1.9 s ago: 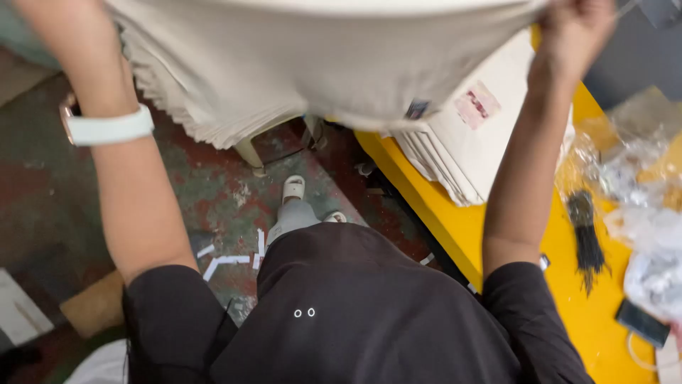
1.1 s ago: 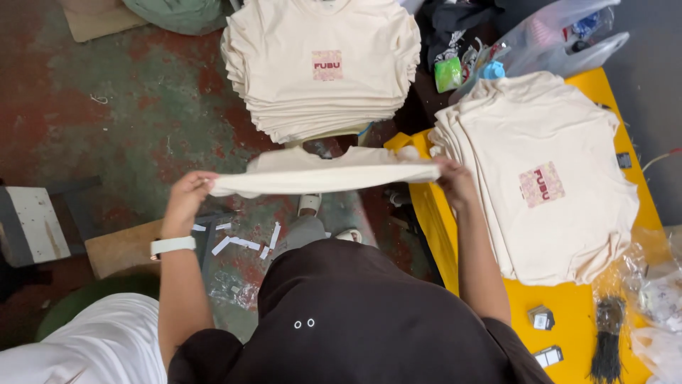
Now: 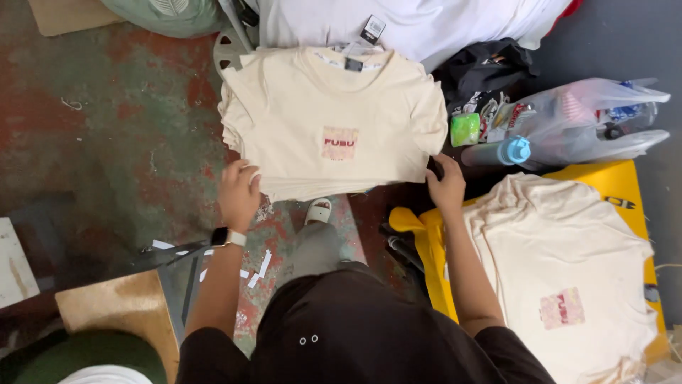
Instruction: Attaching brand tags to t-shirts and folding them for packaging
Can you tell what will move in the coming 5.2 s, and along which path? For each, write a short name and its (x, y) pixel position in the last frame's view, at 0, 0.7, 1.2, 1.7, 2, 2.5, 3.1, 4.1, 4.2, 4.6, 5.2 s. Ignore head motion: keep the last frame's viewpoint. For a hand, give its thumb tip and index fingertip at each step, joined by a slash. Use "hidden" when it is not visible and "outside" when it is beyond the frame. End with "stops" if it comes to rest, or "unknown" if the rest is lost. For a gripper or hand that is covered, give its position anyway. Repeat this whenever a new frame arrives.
long black-and-white hang tag: outside outside outside outside outside outside outside outside outside outside (585, 375)
left hand: (260, 171)/(259, 166) (268, 86)/(254, 69) (417, 188)/(425, 171) outside outside outside outside outside outside outside (623, 382)/(640, 380)
right hand: (428, 167)/(434, 154) (415, 95)/(424, 76) outside outside outside outside outside outside outside outside outside

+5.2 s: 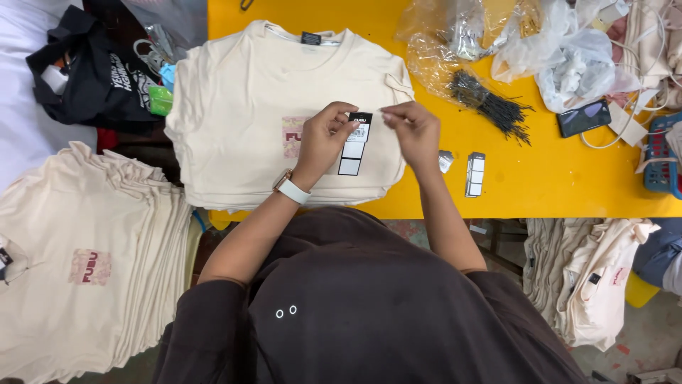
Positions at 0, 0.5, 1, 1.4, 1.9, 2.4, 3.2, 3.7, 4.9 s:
cream FUBU t-shirt: (288, 115) (288, 115) (288, 115) (288, 115) (288, 115) (292, 114) (280, 100) stops
long black-and-white hang tag: (355, 144) (332, 133) (326, 122) (321, 114) (316, 104) (316, 104) (341, 81) (339, 76) (307, 67)
small barcode tag: (358, 129) (331, 114) hidden hidden hidden hidden hidden hidden (299, 41)
thin black tag string: (379, 113) (339, 110) (330, 96) (326, 71) (333, 71) (330, 58) (314, 23) (319, 33) (291, 42)
left hand: (355, 123)/(355, 109) (332, 113)/(335, 104) (330, 110)/(336, 106) (325, 93)/(330, 92) (308, 47)/(305, 27) (310, 54)/(310, 43) (353, 100)/(356, 103) (350, 102)/(355, 99) (287, 52)/(289, 52)
right hand: (384, 114)/(385, 108) (346, 113)/(345, 114) (341, 107)/(338, 104) (334, 71)/(327, 72) (333, 51)/(331, 36) (319, 48)/(316, 28) (305, 37)/(311, 21) (302, 16)/(304, 17) (298, 41)/(298, 38)

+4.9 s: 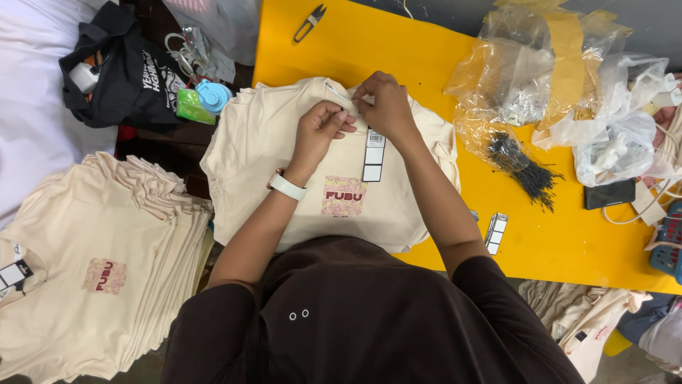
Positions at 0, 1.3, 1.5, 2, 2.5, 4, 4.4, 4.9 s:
cream FUBU t-shirt: (330, 165) (330, 165) (330, 165) (337, 154) (334, 161) stops
black thread snips: (310, 22) (310, 22) (310, 22) (315, 19) (368, 90) (363, 97) (371, 103) (303, 47)
thin black tag string: (355, 115) (354, 134) (365, 115) stops
left hand: (344, 113)/(346, 113) (360, 145)/(359, 152) (329, 63)/(330, 71) (313, 25)/(306, 7) (361, 105)/(363, 77) (365, 108)/(360, 93) (370, 106)/(365, 98) (300, 49)/(301, 38)
right hand: (356, 101)/(356, 97) (357, 138)/(356, 135) (378, 131)/(388, 114) (389, 114)/(390, 110) (392, 90)/(388, 98) (386, 102)/(385, 105) (392, 96)/(391, 102) (401, 154)/(420, 107)

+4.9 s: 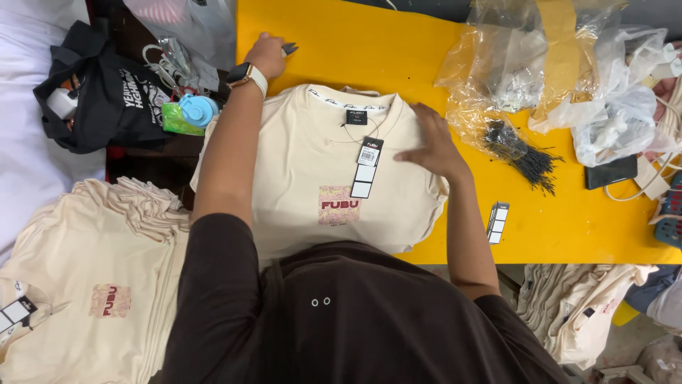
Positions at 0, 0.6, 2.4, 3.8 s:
cream FUBU t-shirt: (325, 173) (328, 180) (259, 308) (73, 286)
long black-and-white hang tag: (367, 169) (347, 195) outside hidden
small barcode tag: (370, 154) (339, 199) hidden hidden
thin black tag string: (360, 130) (362, 151) hidden hidden
left hand: (283, 53)/(283, 41) (193, 178)/(190, 175) outside outside
right hand: (396, 157)/(413, 106) (438, 224)/(441, 224) (286, 276)/(284, 260) (139, 247)/(127, 256)

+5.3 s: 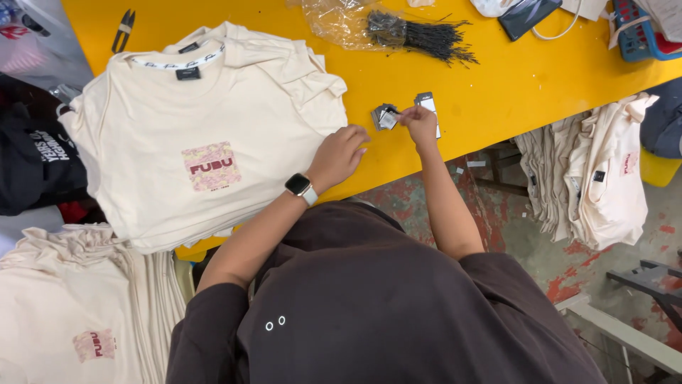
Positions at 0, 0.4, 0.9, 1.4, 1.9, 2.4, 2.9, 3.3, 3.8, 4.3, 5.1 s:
long black-and-white hang tag: (427, 110) (433, 115) (416, 119) (380, 109) (377, 116) (381, 80) (327, 122) (243, 136) (204, 125) (205, 109) (198, 122)
small barcode tag: (388, 117) (385, 122) (426, 87) (390, 46) (384, 55) (348, 73) (282, 104) (62, 145) outside hidden hidden
thin black tag string: hidden hidden hidden (457, 24) (467, 14) outside (347, 30) (248, 106) (209, 105) (204, 104) (232, 100)
left hand: (366, 148)/(369, 136) (374, 128)/(372, 126) (409, 109)/(408, 106) (378, 89)/(379, 76) (375, 98)/(377, 86) (377, 76)/(381, 74) (317, 102)/(314, 87) (234, 113)/(229, 99) (198, 113)/(194, 101) (206, 113)/(198, 101) (213, 130)/(214, 126)
right hand: (395, 118)/(401, 116) (430, 105)/(440, 86) (427, 92)/(430, 87) (459, 23)/(459, 17) (471, 7)/(473, 0) outside (347, 42)/(346, 37) (248, 105)/(248, 105) (211, 105)/(212, 107) (210, 105)/(207, 104) (230, 85)/(230, 83)

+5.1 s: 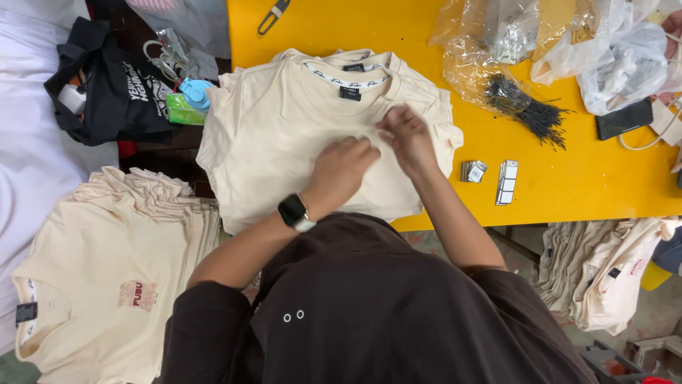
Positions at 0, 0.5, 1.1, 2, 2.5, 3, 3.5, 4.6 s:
black thread snips: (274, 15) (274, 15) (274, 15) (274, 15) (274, 15) (274, 15) (274, 15) (323, 64)
long black-and-white hang tag: (351, 144) (339, 146) (345, 157) (352, 139) (342, 139) stops
thin black tag string: (380, 130) (362, 107) (369, 125) (357, 102) (343, 95) (342, 96) (342, 108) (340, 104)
left hand: (368, 160)/(372, 158) (341, 120)/(339, 106) (350, 98)/(350, 97) (379, 152)/(379, 157) (333, 102)/(334, 98) (336, 102)/(339, 99) (344, 112)/(345, 114) (324, 72)/(321, 60)
right hand: (386, 117)/(385, 115) (364, 100)/(369, 79) (361, 111)/(373, 92) (343, 94)/(342, 85) (348, 84)/(347, 85) (345, 88)/(346, 91) (342, 99)/(342, 103) (345, 71)/(348, 72)

